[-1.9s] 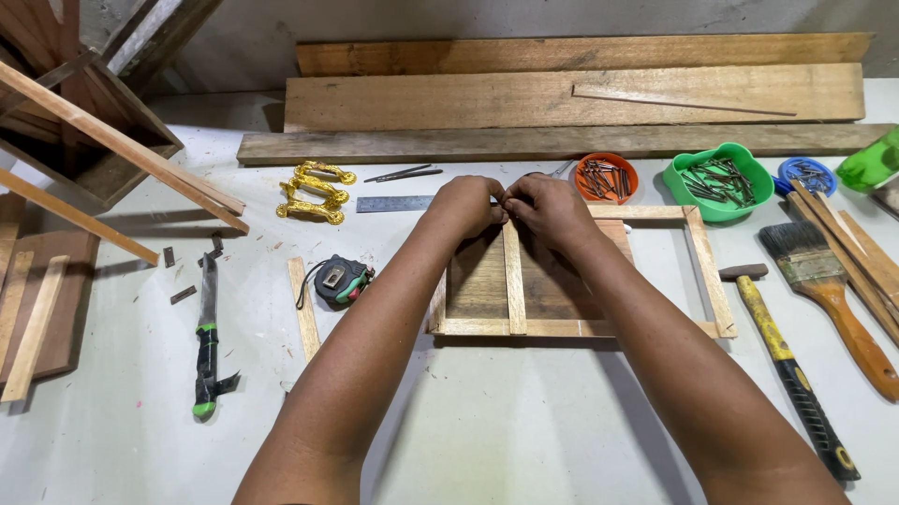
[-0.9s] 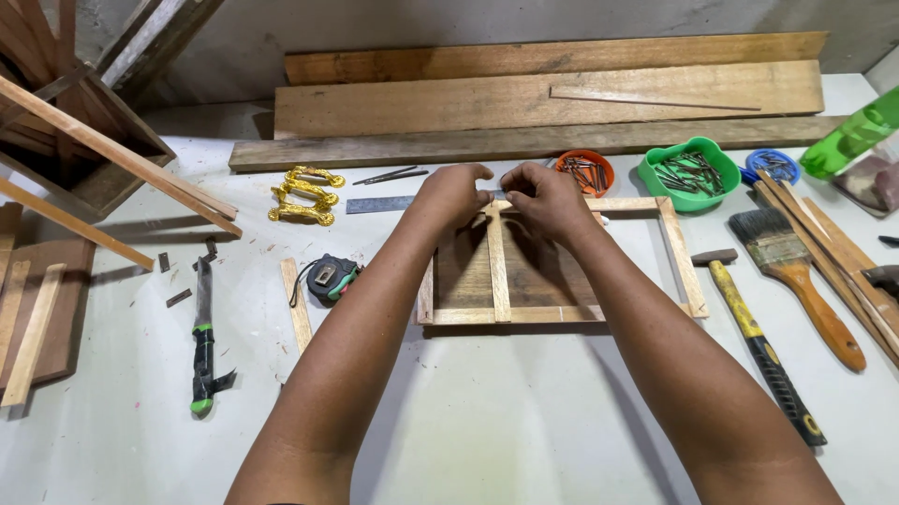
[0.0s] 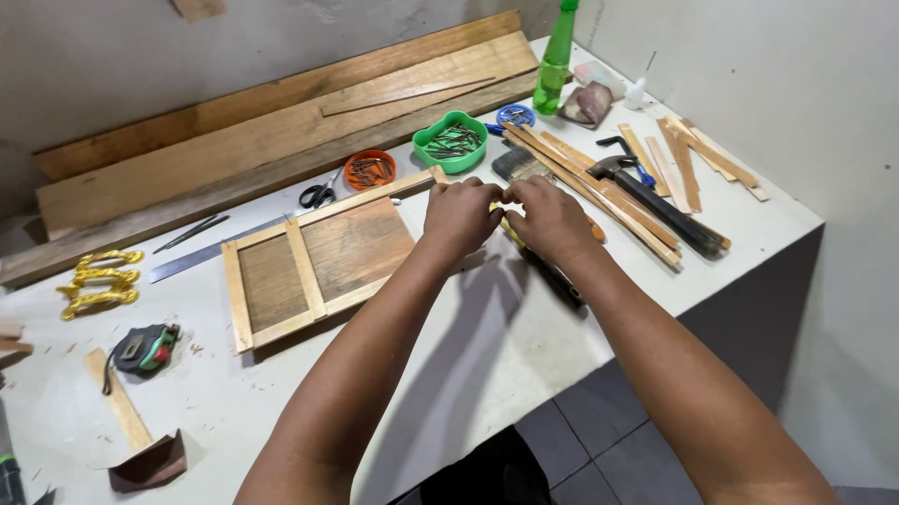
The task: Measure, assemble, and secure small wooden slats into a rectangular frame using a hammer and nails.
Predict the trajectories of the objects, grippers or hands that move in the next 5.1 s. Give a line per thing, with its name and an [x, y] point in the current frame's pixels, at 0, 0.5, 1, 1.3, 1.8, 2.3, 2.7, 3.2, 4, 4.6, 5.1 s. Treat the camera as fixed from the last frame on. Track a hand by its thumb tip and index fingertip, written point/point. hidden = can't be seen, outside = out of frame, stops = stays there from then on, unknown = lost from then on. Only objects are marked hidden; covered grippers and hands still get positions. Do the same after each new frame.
small hammer with yellow and black handle: [531, 257] [525, 242] [534, 212] [499, 197] [378, 208] [311, 214] [308, 215] [311, 220] [310, 211] [322, 230] [312, 227]
left hand: [501, 214]/[500, 202] [504, 230]/[508, 220] [507, 221]/[520, 199] [473, 181]/[475, 177] [344, 198]/[352, 193] [299, 244]/[277, 223] [308, 254]/[282, 225] [314, 255]/[291, 221] stops
right hand: [508, 216]/[510, 197] [513, 239]/[523, 221] [528, 223]/[535, 195] [489, 203]/[495, 181] [378, 223]/[382, 199] [312, 224]/[304, 195] [312, 223]/[303, 196] [316, 229]/[306, 205] [321, 219]/[306, 191] [339, 242]/[319, 213] [330, 236]/[311, 204]

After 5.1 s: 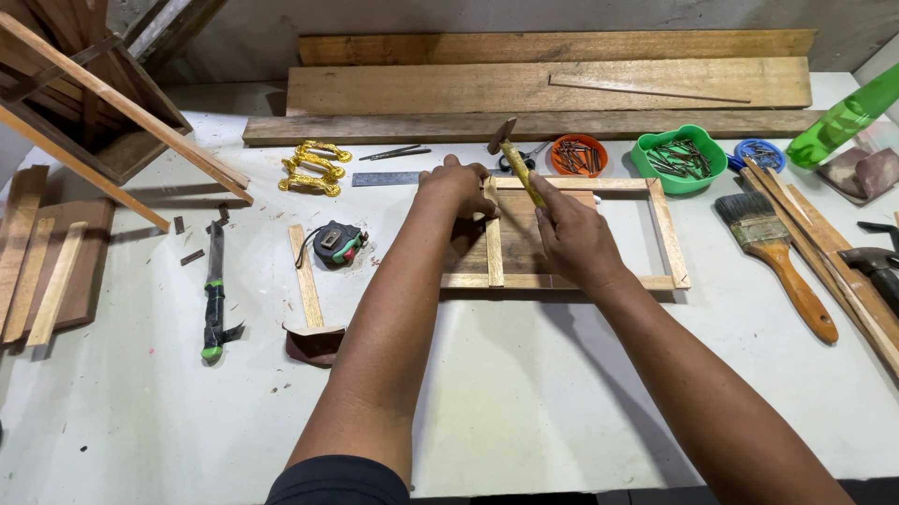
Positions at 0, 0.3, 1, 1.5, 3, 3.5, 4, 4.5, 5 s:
small hammer with yellow and black handle: [535, 195] [534, 197] [531, 209] [545, 197] [727, 272] [741, 286] stops
left hand: [498, 219]/[486, 177] [498, 219]/[486, 177] [498, 219]/[485, 178] [497, 219]/[483, 177] [658, 206]/[662, 209] [663, 211]/[662, 196] [481, 252]/[477, 239] [485, 277]/[475, 258] [479, 276]/[473, 257]
right hand: [539, 209]/[535, 171] [537, 216]/[530, 179] [535, 219]/[529, 183] [542, 212]/[540, 172] [719, 280]/[730, 257] [668, 250]/[682, 216] [506, 278]/[508, 250] [495, 271]/[499, 260] [495, 273]/[496, 258]

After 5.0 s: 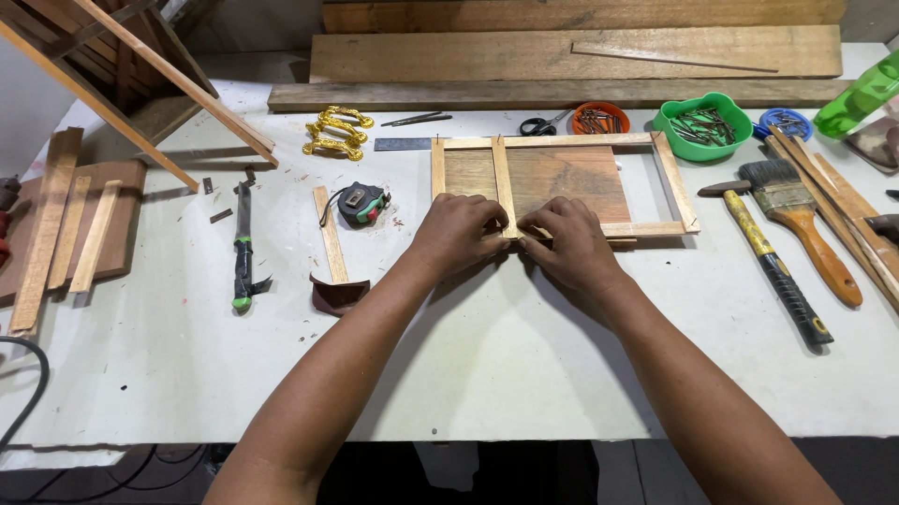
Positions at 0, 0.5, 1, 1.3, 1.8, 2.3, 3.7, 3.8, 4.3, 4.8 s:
left hand: [508, 242]/[502, 225] [505, 242]/[500, 227] [506, 239]/[498, 228] [503, 238]/[497, 226] [511, 245]/[503, 220] [535, 216]/[535, 202] [791, 112]/[788, 115] [782, 115]/[786, 116] [778, 117]/[779, 118] [769, 121]/[773, 119]
right hand: [523, 240]/[524, 227] [518, 241]/[525, 230] [517, 241]/[525, 231] [515, 242]/[522, 231] [518, 233]/[524, 216] [556, 216]/[559, 199] [841, 116]/[842, 105] [837, 116]/[836, 113] [818, 125]/[816, 132] [819, 126]/[820, 134]

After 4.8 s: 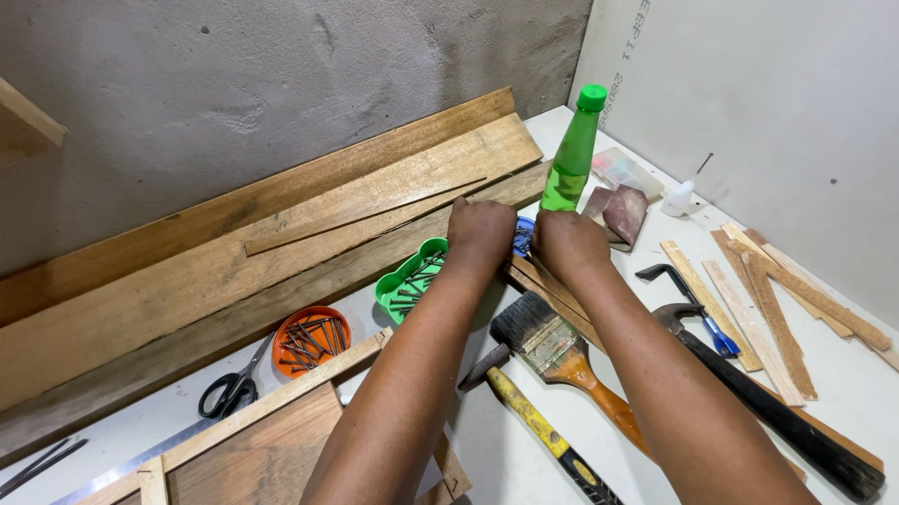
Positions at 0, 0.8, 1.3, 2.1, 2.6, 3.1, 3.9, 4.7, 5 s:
small metal nail: hidden hidden [490, 299] [282, 475] outside outside outside outside outside
left hand: [497, 239]/[501, 233] [521, 245]/[509, 244] [477, 314]/[475, 301] [275, 498]/[275, 472] outside outside outside outside outside
right hand: [540, 234]/[546, 237] [537, 243]/[538, 235] [492, 307]/[495, 300] [301, 458]/[316, 445] outside outside outside outside outside

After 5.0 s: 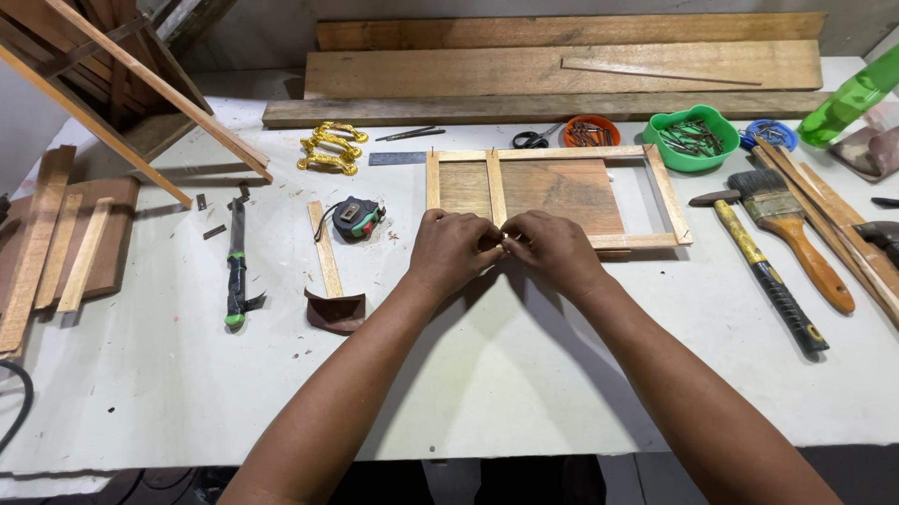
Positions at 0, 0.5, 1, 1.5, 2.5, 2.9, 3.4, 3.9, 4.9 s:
small hammer with yellow and black handle: [757, 261] [757, 261] [757, 261] [740, 260] [636, 210] [576, 214] [562, 240] [566, 232] [571, 241]
left hand: [504, 252]/[492, 243] [547, 230]/[536, 207] [712, 239]/[703, 215] [728, 252]/[736, 244] [625, 208]/[627, 182] [502, 247]/[494, 171] [502, 256]/[490, 225] stops
right hand: [506, 241]/[511, 233] [552, 224]/[553, 208] [712, 237]/[718, 219] [745, 272]/[753, 245] [626, 220]/[629, 191] [575, 223]/[573, 199] [568, 250]/[556, 228] [570, 244]/[556, 216] [572, 248]/[564, 221]

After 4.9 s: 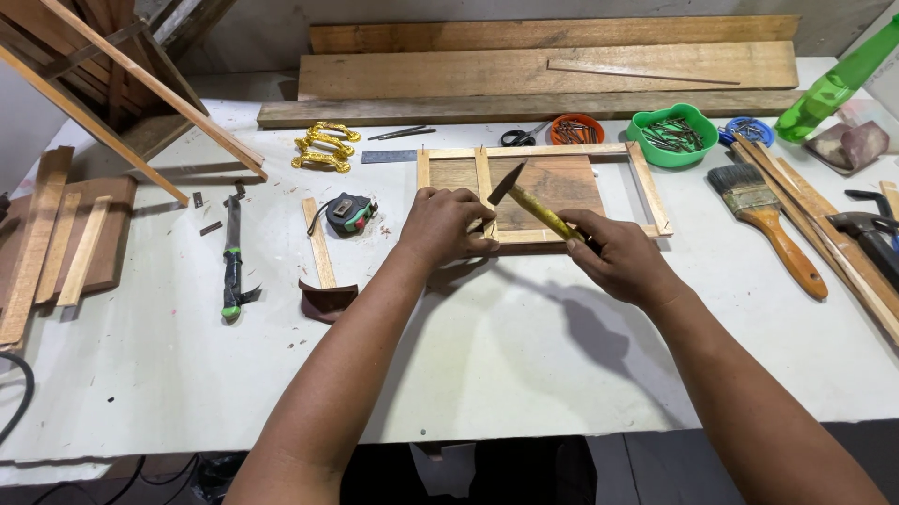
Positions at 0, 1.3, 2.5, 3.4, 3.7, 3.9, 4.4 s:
small hammer with yellow and black handle: [566, 233] [560, 247] [718, 237] [721, 251] [741, 272] stops
left hand: [500, 252]/[489, 221] [498, 250]/[490, 223] [649, 189]/[662, 168] [673, 199]/[671, 203] [663, 204]/[665, 188] [584, 194]/[585, 173] [410, 146]/[411, 128]
right hand: [568, 242]/[559, 216] [565, 255]/[556, 235] [714, 246]/[715, 221] [714, 262]/[723, 237] [668, 220]/[677, 189] [591, 199]/[597, 174] [423, 145]/[417, 126]

